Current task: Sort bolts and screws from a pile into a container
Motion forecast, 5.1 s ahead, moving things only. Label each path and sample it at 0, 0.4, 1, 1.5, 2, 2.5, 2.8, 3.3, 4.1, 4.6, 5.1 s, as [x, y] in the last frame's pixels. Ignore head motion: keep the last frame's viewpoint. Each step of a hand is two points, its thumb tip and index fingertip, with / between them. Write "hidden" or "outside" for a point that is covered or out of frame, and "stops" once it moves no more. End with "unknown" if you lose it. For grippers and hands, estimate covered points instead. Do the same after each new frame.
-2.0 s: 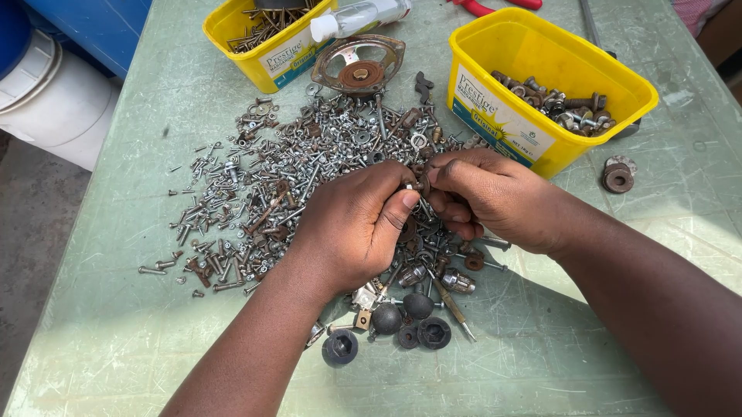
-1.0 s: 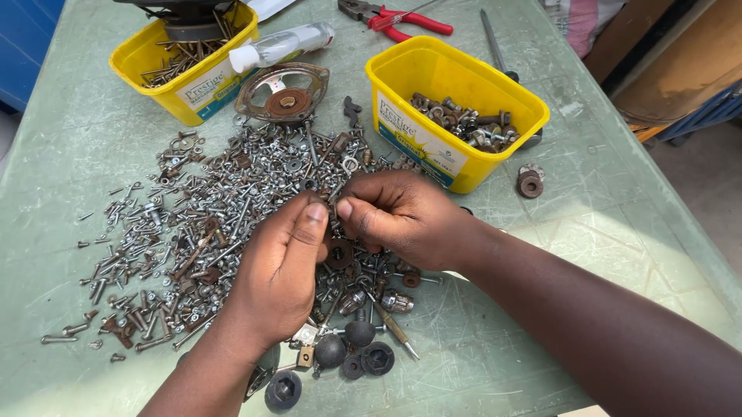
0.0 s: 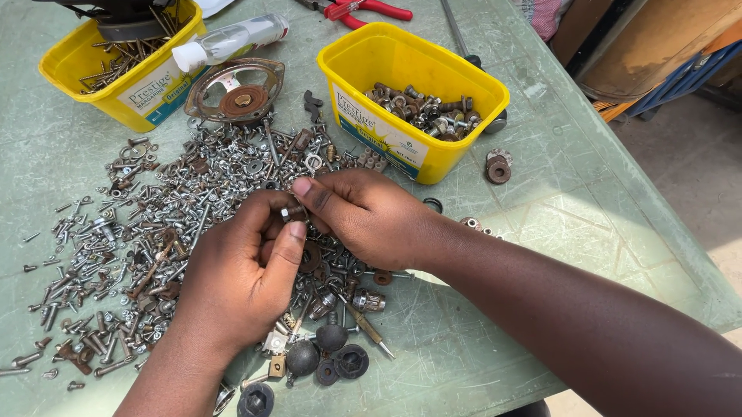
small silver hex nut: [285, 213] hidden hidden hidden hidden [425, 80] hidden hidden hidden hidden hidden
rusty bolt with wide washer: [298, 212] [287, 203] [366, 141] [451, 75] [432, 75] [437, 77] [442, 74] [425, 79] [397, 88] [391, 158] hidden
left hand: [296, 230]/[297, 217] [282, 213]/[275, 253] [290, 195]/[302, 209] [444, 87]/[428, 97] [410, 79]/[396, 105] [430, 92]/[412, 87] [427, 69]/[401, 110] [422, 53]/[376, 105] [352, 57]/[324, 96] [306, 45]/[300, 85] [334, 46]/[334, 102]
right hand: [296, 184]/[332, 225] [291, 194]/[326, 219] [310, 185]/[350, 197] [457, 47]/[468, 94] [452, 53]/[463, 99] [457, 55]/[488, 92] [454, 44]/[482, 101] [441, 54]/[452, 94] [398, 98]/[399, 68] [383, 169]/[376, 159] [483, 46]/[467, 46]

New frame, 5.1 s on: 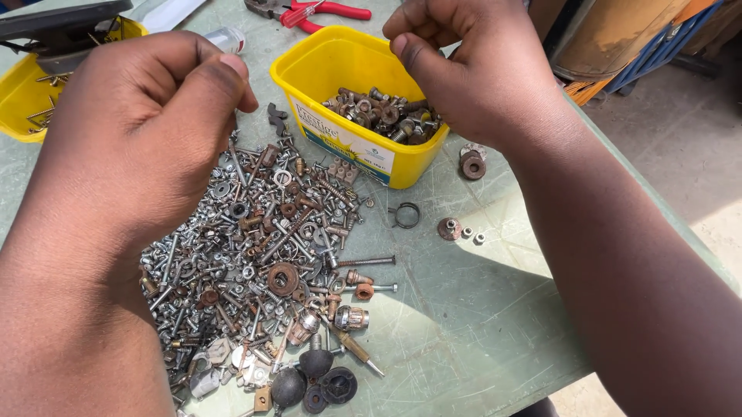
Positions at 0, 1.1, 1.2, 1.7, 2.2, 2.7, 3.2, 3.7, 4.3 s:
small silver hex nut: hidden [343, 81] [339, 87] [331, 73] [313, 35] [314, 42] [316, 48] [317, 54] [325, 70]
short dark bolt with washer: hidden hidden hidden hidden [379, 51] [368, 56] [366, 50] [353, 81] [345, 95]
left hand: [239, 59]/[251, 117] [343, 95]/[334, 92] [342, 98]/[329, 96] [330, 81]/[324, 83] [323, 52]/[318, 44] [288, 42]/[317, 45] [314, 50]/[323, 35] [326, 62]/[331, 58] [335, 80]/[338, 74]
right hand: [405, 42]/[389, 43] [390, 111]/[377, 112] [382, 111]/[375, 107] [388, 119]/[383, 101] [392, 73]/[388, 55] [359, 73]/[382, 63] [375, 66]/[353, 42] [365, 96]/[354, 69] [351, 109]/[350, 87]

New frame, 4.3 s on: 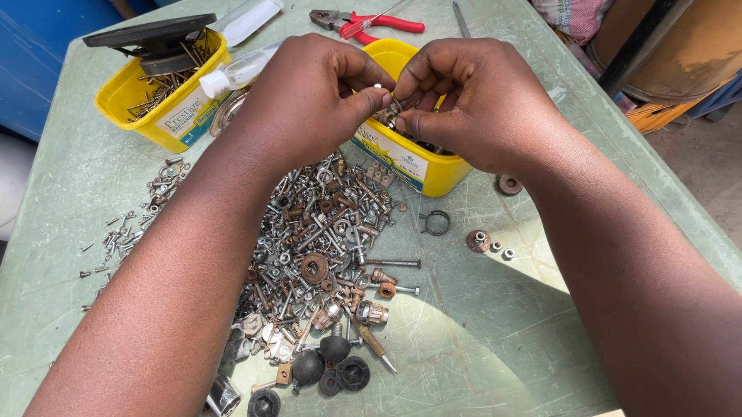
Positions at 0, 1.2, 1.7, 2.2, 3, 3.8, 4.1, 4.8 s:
small silver hex nut: [378, 86] hidden [381, 93] [351, 86] [232, 202] hidden hidden hidden
short dark bolt with washer: [394, 110] [402, 92] [401, 97] [405, 97] hidden hidden hidden hidden
left hand: [386, 96]/[389, 90] [392, 104]/[391, 110] [388, 105]/[389, 103] [351, 93]/[374, 70] [237, 208]/[254, 194] [206, 267]/[228, 258] [183, 267]/[221, 264] [172, 276]/[197, 275]
right hand: [398, 123]/[399, 103] [409, 93]/[400, 83] [393, 107]/[401, 90] [407, 102]/[406, 85] [320, 255]/[298, 263] [306, 270]/[295, 263] [269, 264]/[264, 257] [235, 226]/[226, 222]

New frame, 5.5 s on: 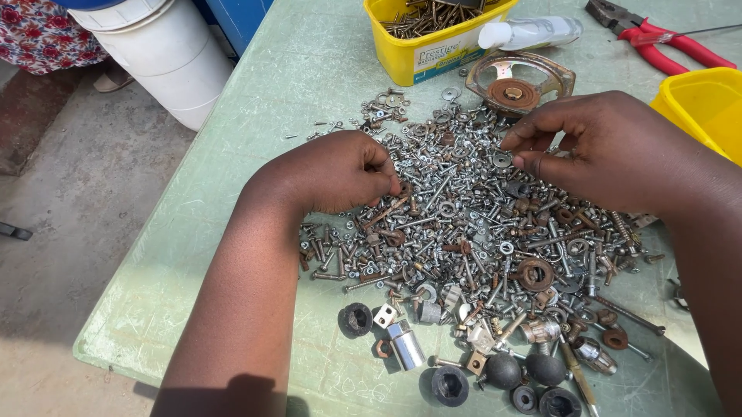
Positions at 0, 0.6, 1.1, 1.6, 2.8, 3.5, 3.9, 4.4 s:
left hand: [384, 186]/[397, 196] [387, 187]/[401, 198] [400, 179]/[411, 201] [409, 170]/[410, 197] [390, 167]/[413, 173] [373, 137]/[383, 132] [321, 55]/[332, 71] [258, 66]/[272, 85]
right hand: [524, 166]/[509, 150] [569, 249]/[566, 242] [699, 143]/[695, 104] [581, 160]/[553, 159] [544, 166]/[522, 159] [516, 184]/[500, 177] [511, 184]/[499, 180] [503, 186]/[493, 179]

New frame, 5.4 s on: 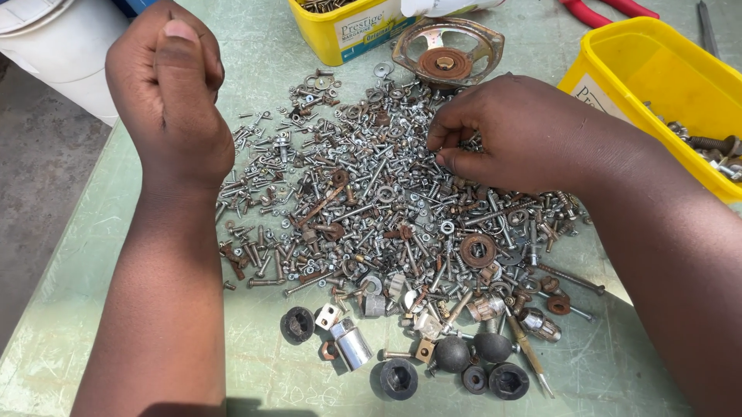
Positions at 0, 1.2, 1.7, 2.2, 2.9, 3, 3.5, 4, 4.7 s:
small silver hex nut: hidden hidden [323, 95] [466, 149] [497, 165] [498, 165] [414, 102] [358, 88] [373, 105]
left hand: [176, 20]/[208, 84] [252, 54]/[267, 90] [329, 105]/[350, 82] [471, 163]/[478, 143] [501, 178]/[511, 153] [500, 176]/[512, 151] [420, 118]/[434, 105] [366, 94]/[377, 91] [380, 116]/[385, 103]
right hand: [450, 159]/[437, 150] [304, 290]/[323, 286] [308, 275]/[284, 276] [532, 170]/[530, 148] [523, 175]/[511, 157] [522, 176]/[510, 155] [530, 167]/[530, 152] [493, 185]/[492, 170] [422, 224]/[403, 192]

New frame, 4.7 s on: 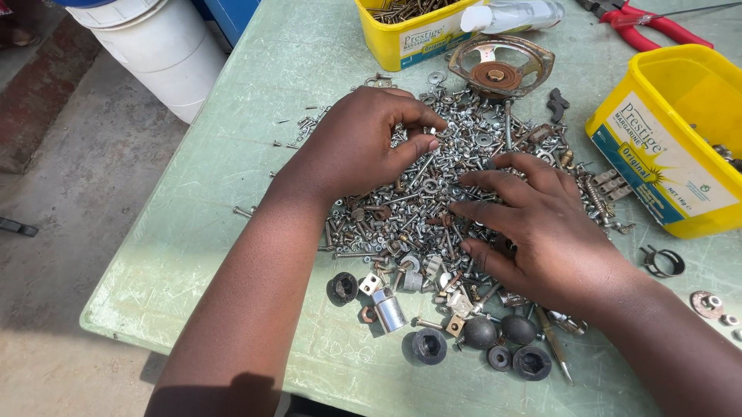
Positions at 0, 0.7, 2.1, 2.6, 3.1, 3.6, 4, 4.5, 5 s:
left hand: [438, 142]/[444, 129] [446, 159]/[446, 147] [410, 130]/[371, 148] [403, 125]/[355, 133] [407, 128]/[353, 136] [410, 128]/[363, 143] [413, 132]/[378, 145] [406, 127]/[396, 133] [403, 127]/[398, 128]
right hand: [466, 247]/[450, 215] [474, 234]/[476, 214] [460, 237]/[462, 215] [430, 272]/[394, 264] [409, 268]/[414, 265] [425, 224]/[413, 226] [423, 235]/[407, 226] [415, 228]/[400, 216] [428, 245]/[388, 230]

